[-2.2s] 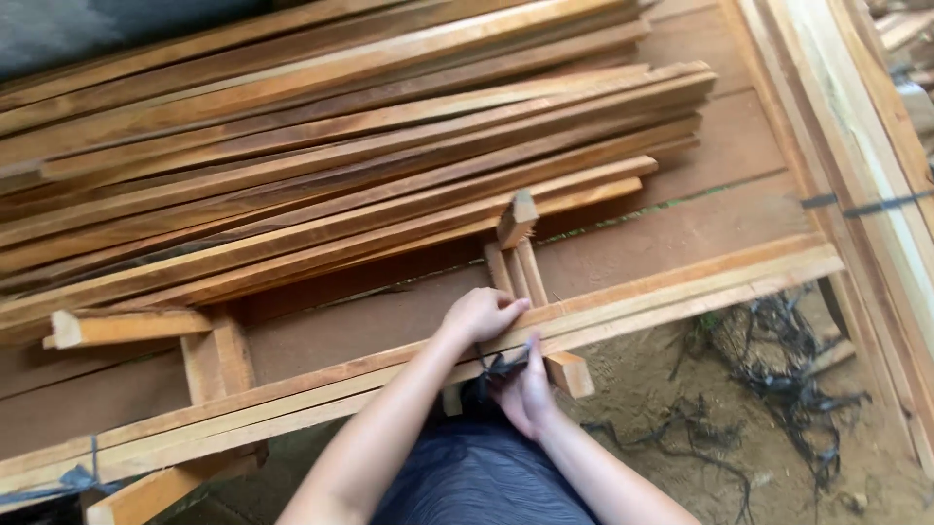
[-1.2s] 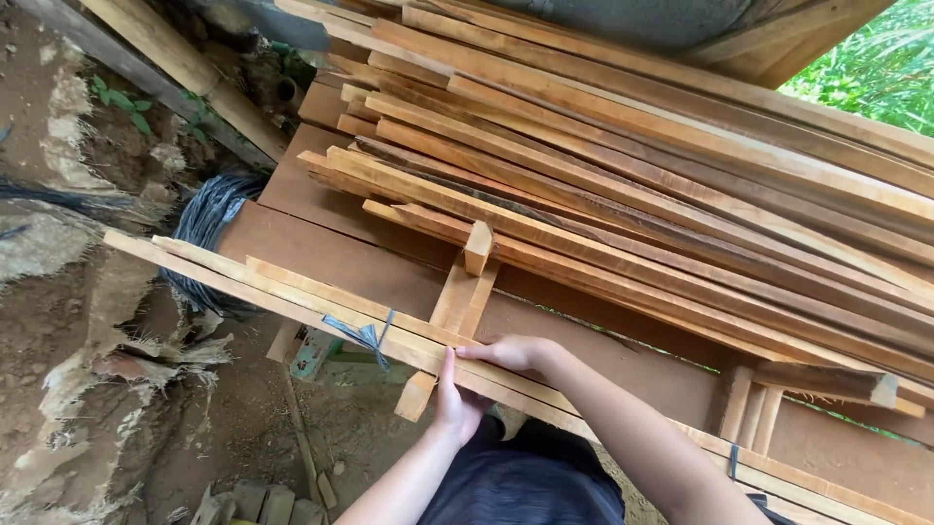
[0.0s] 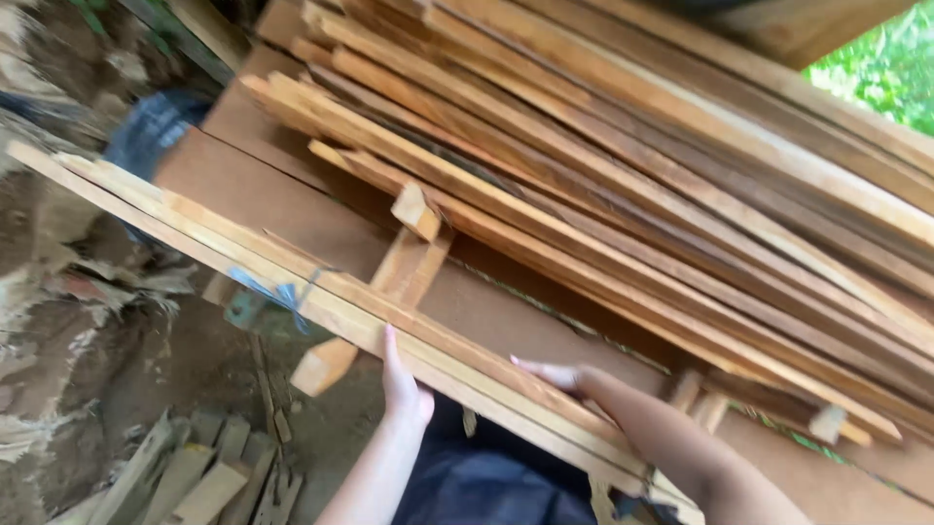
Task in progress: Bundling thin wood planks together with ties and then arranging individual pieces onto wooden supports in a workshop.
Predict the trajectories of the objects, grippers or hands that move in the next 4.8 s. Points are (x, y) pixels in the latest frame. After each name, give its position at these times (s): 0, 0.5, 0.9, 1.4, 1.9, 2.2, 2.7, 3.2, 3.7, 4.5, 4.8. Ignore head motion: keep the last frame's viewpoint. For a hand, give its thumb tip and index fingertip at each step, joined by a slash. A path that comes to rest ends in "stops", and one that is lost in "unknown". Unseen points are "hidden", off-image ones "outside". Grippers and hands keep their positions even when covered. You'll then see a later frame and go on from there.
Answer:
tied bundle of thin wood planks: (474, 376) (506, 341) (508, 342) (524, 361) (547, 373) (558, 373) (533, 373) (523, 355) (495, 339) (471, 329) (475, 328)
left hand: (383, 319)/(393, 328) (443, 310)/(448, 322) (426, 323)/(440, 328) (602, 389)/(597, 401) (691, 412)/(644, 387) (706, 434)/(645, 397) (612, 400)/(617, 362) (608, 391)/(613, 362) (407, 350)/(425, 365) (372, 314)/(408, 324) (384, 316)/(401, 326)
right hand: (519, 358)/(519, 367) (540, 325)/(563, 342) (540, 332)/(567, 340) (646, 478)/(609, 473) (733, 466)/(669, 440) (742, 484)/(671, 461) (726, 483)/(661, 464) (733, 480)/(666, 492) (495, 340)/(529, 303) (479, 306)/(498, 305) (500, 312)/(525, 318)

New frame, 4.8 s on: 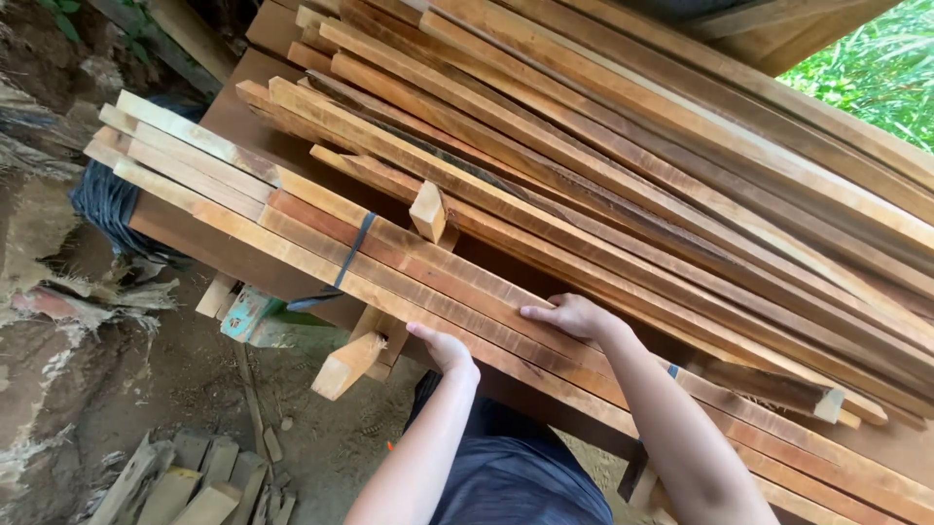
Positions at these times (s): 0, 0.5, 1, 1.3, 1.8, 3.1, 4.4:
tied bundle of thin wood planks: (504, 328) (502, 367) (489, 381) (527, 418) (543, 437) (561, 469) (505, 411)
left hand: (413, 316)/(425, 328) (440, 372)/(468, 359) (468, 394)/(478, 398) (511, 463)/(506, 475) (726, 508)/(689, 491) (682, 479)/(697, 474) (436, 368)/(437, 361)
right hand: (527, 312)/(547, 319) (508, 394)/(558, 358) (509, 423)/(538, 377) (573, 460)/(578, 431) outside/(706, 521) outside/(636, 521) (403, 368)/(427, 356)

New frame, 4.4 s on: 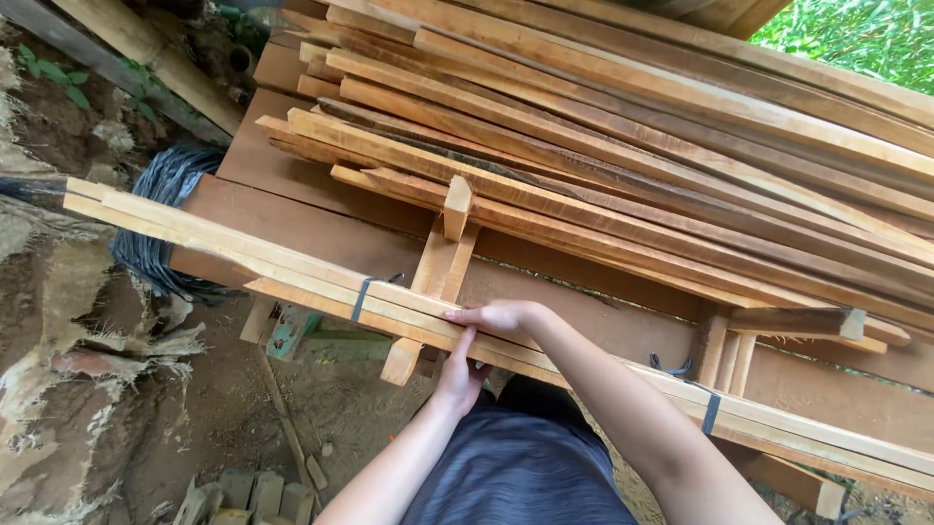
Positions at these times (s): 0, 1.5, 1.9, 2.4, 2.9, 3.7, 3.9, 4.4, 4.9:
tied bundle of thin wood planks: (540, 350) (552, 307) (548, 313) (549, 330) (559, 332) (583, 331) (565, 333) (549, 322) (543, 320)
left hand: (472, 320)/(469, 320) (515, 295)/(511, 308) (491, 306)/(497, 317) (605, 380)/(590, 399) (665, 342)/(632, 329) (692, 335)/(646, 330) (627, 306)/(600, 307) (595, 290)/(576, 291) (468, 355)/(467, 358)
right hand: (443, 319)/(460, 315) (577, 287)/(599, 308) (579, 297)/(604, 305) (665, 421)/(638, 438) (766, 401)/(694, 402) (799, 417)/(721, 416) (796, 412)/(720, 414) (762, 419)/(709, 422) (563, 313)/(586, 288)

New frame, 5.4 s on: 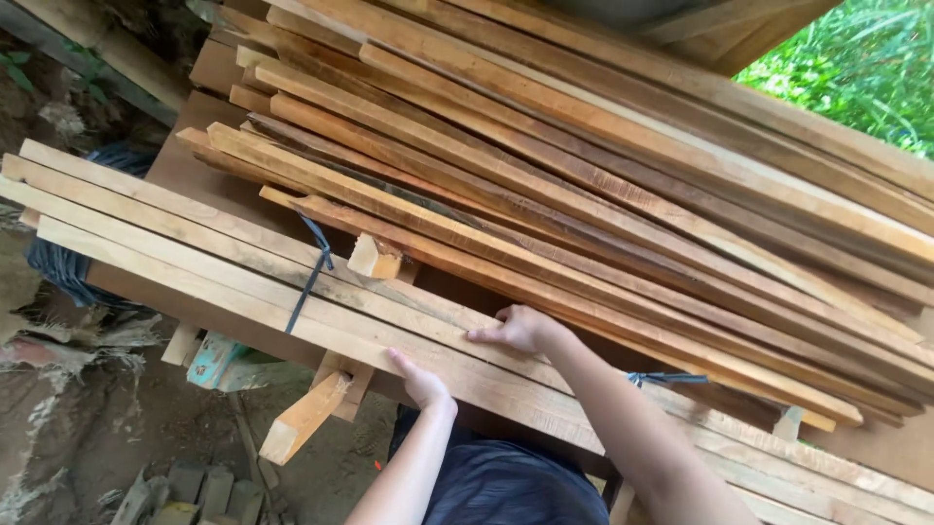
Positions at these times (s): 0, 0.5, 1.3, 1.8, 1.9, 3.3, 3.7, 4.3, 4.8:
tied bundle of thin wood planks: (474, 357) (467, 352) (471, 345) (472, 346) (471, 340) outside outside outside outside
left hand: (387, 334)/(414, 351) (390, 333)/(408, 351) (387, 341)/(405, 355) (393, 339)/(415, 351) (395, 342)/(412, 356) outside outside outside outside
right hand: (471, 338)/(497, 335) (542, 352)/(541, 334) (551, 366)/(565, 355) (545, 346)/(563, 350) (547, 345)/(566, 350) outside outside outside outside

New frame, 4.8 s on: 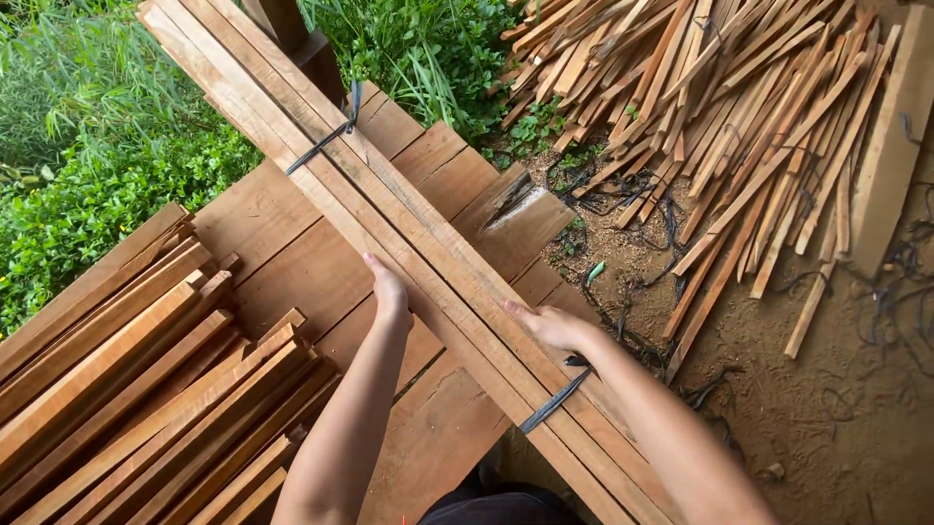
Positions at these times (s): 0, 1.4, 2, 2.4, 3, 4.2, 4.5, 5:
tied bundle of thin wood planks: (438, 273) (407, 266) (415, 262) (423, 271) (417, 283) outside stops
left hand: (368, 250)/(391, 274) (417, 330)/(435, 338) (459, 351)/(482, 347) (461, 358)/(474, 353) (469, 351)/(443, 341) outside outside outside
right hand: (508, 302)/(523, 320) (515, 296)/(527, 299) (525, 298)/(519, 301) (521, 306)/(518, 304) (533, 318)/(540, 292) outside outside outside

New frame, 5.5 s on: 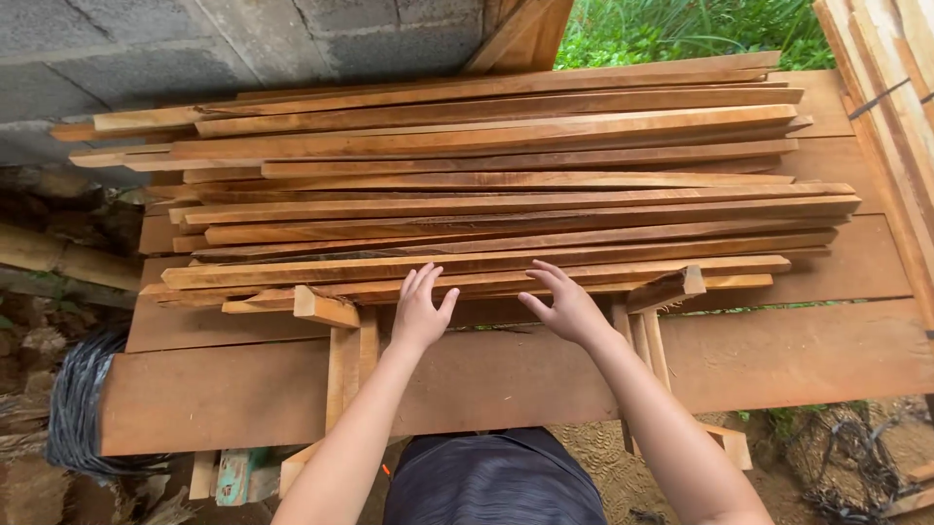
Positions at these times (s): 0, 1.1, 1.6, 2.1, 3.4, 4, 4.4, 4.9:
single thin brown wood plank: (489, 260) (492, 273) (492, 280) (485, 275) (493, 328) (501, 368) (499, 407) (502, 406)
left hand: (458, 292)/(441, 270) (444, 304)/(433, 274) (446, 299)/(439, 277) (426, 295)/(413, 269) (435, 345)/(429, 323) (440, 382)/(426, 362) (437, 418)/(423, 396) (437, 417)/(424, 396)
right hand: (524, 299)/(527, 275) (552, 304)/(570, 261) (555, 293)/(559, 267) (534, 289)/(535, 267) (544, 341)/(541, 316) (532, 373)/(544, 357) (534, 416)/(549, 401) (533, 415)/(548, 400)

